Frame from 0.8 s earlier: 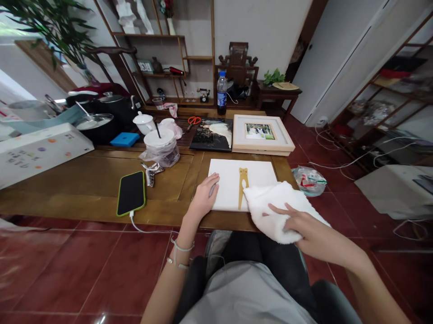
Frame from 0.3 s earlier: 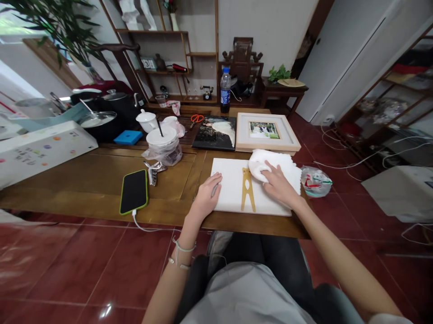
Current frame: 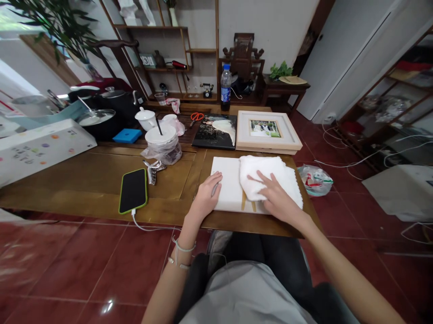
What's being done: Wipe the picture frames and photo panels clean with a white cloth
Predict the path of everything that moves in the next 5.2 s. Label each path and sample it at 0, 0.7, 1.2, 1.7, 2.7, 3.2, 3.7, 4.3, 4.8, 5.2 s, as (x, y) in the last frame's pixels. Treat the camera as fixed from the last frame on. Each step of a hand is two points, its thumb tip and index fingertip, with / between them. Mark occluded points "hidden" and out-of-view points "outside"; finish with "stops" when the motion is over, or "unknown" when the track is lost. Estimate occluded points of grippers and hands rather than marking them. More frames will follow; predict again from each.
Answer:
white cloth: (269, 179) (268, 176) (261, 188) (265, 188) (252, 202) (243, 167) (272, 165) (284, 197) (277, 172) (275, 178)
right hand: (271, 202)/(254, 199) (271, 191)/(256, 187) (261, 214)/(244, 215) (277, 210)/(259, 212) (265, 233)/(243, 235) (238, 179)/(226, 177) (267, 172)/(258, 169) (289, 221)/(272, 217) (278, 183)/(272, 183) (282, 200)/(267, 195)

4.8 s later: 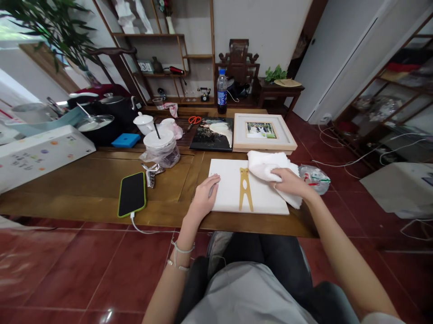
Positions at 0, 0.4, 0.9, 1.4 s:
white cloth: (273, 172) (271, 178) (277, 196) (269, 167)
right hand: (274, 182)/(269, 183) (278, 199)/(263, 195) (295, 215)/(280, 214) (263, 182)/(250, 174)

